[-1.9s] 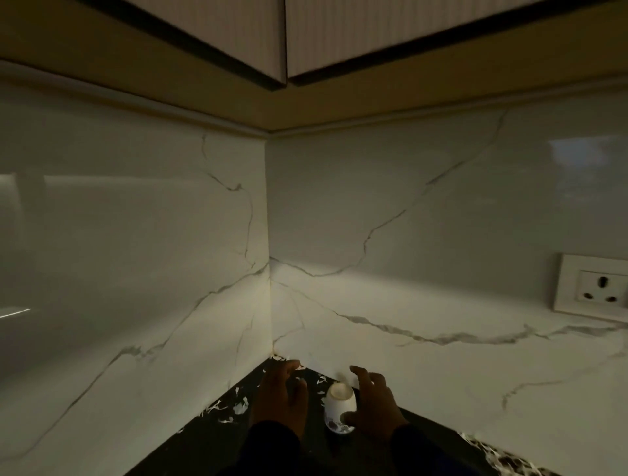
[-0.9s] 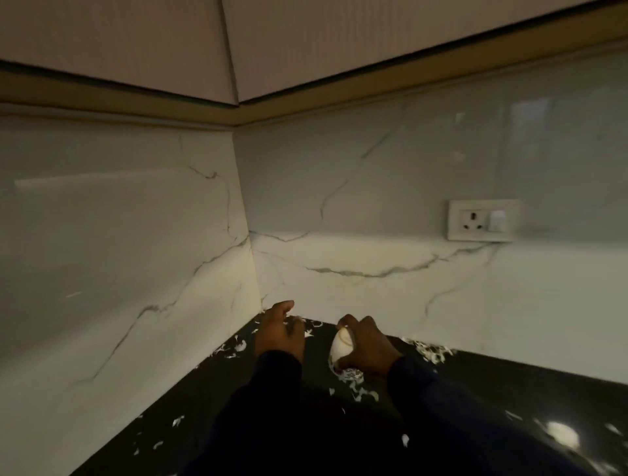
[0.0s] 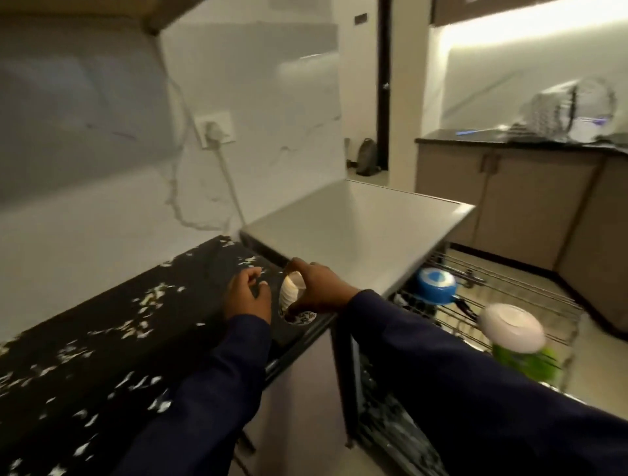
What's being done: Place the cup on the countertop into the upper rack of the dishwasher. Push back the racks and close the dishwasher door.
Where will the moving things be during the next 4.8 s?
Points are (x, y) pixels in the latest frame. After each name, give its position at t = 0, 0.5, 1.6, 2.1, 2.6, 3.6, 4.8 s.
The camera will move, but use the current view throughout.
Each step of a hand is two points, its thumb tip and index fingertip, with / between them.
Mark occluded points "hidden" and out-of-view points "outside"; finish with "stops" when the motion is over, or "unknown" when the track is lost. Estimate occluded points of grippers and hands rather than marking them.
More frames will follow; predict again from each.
white cup with floral rim: (293, 297) (476, 300) (516, 395) (512, 400) (511, 399) (520, 404) (520, 404)
left hand: (260, 284)/(257, 272) (446, 272)/(443, 264) (497, 326)/(492, 327) (489, 336)/(488, 334) (489, 331)/(485, 333) (454, 269)/(452, 262) (112, 333)/(100, 320)
right hand: (288, 313)/(286, 271) (476, 307)/(475, 280) (520, 391)/(521, 373) (522, 409)/(517, 378) (523, 403)/(516, 375) (477, 304)/(478, 285) (214, 314)/(213, 289)

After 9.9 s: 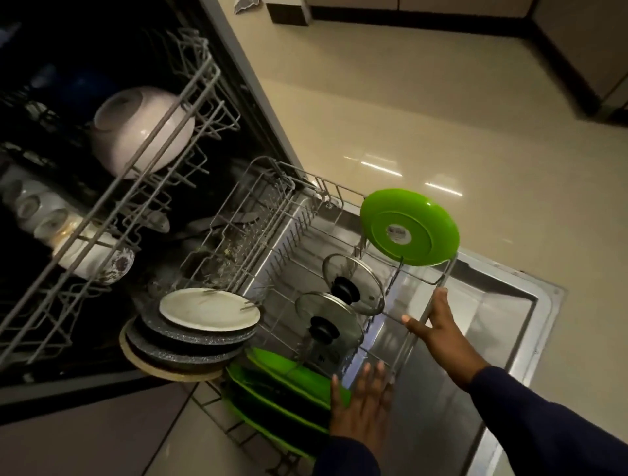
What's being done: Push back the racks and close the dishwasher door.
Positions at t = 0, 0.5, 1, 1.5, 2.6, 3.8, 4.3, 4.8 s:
grey wire lower dishwasher rack: (299, 299) (243, 269) (213, 256) (221, 251) stops
stainless steel dishwasher door: (432, 383) (432, 383) (432, 383) (432, 383) (432, 383) (441, 353) (512, 386) hidden
left hand: (377, 426)/(387, 360) (282, 348)/(289, 303) (264, 321)/(249, 291) (263, 310)/(248, 298) (424, 438)/(381, 436) (456, 467)/(458, 475) outside outside
right hand: (400, 313)/(435, 281) (318, 268)/(339, 242) (275, 254)/(291, 230) (290, 255)/(292, 218) (440, 326)/(421, 288) (510, 346)/(513, 341) (537, 334)/(556, 325) (506, 212)/(487, 246)

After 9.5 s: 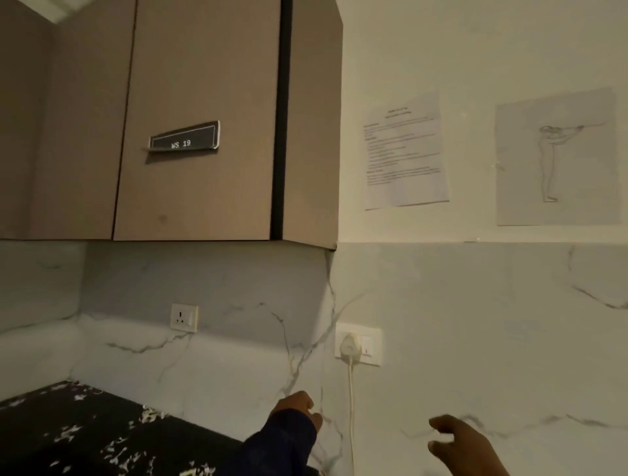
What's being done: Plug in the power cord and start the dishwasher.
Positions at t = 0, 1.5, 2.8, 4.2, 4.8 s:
left hand: (321, 410)/(312, 401) (345, 355)/(344, 335) outside outside outside
right hand: (424, 443)/(424, 421) (376, 383)/(372, 349) outside outside unknown

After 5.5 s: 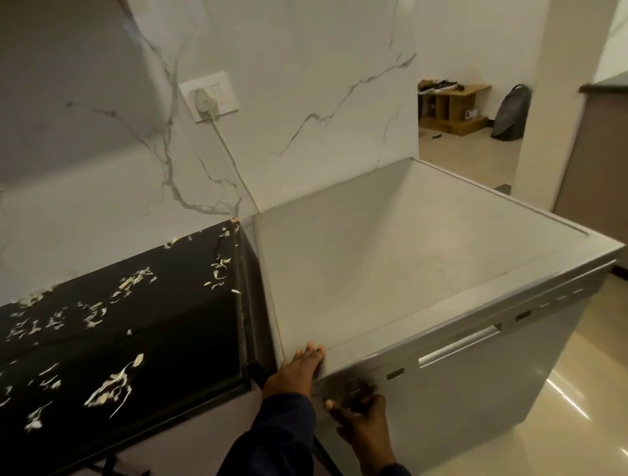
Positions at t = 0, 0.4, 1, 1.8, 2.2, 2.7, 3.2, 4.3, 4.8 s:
left hand: (304, 369)/(318, 330) (304, 372)/(316, 333) (303, 366)/(321, 328) (305, 367)/(320, 330) (301, 368)/(318, 327) (306, 378)/(317, 327) (355, 367)/(353, 320) stops
right hand: (324, 403)/(354, 396) (327, 404)/(355, 387) (327, 406)/(351, 396) (318, 407)/(349, 398) (330, 404)/(354, 394) (345, 398)/(360, 404) (371, 386)/(391, 396) (371, 386)/(385, 383) (370, 383)/(386, 385)

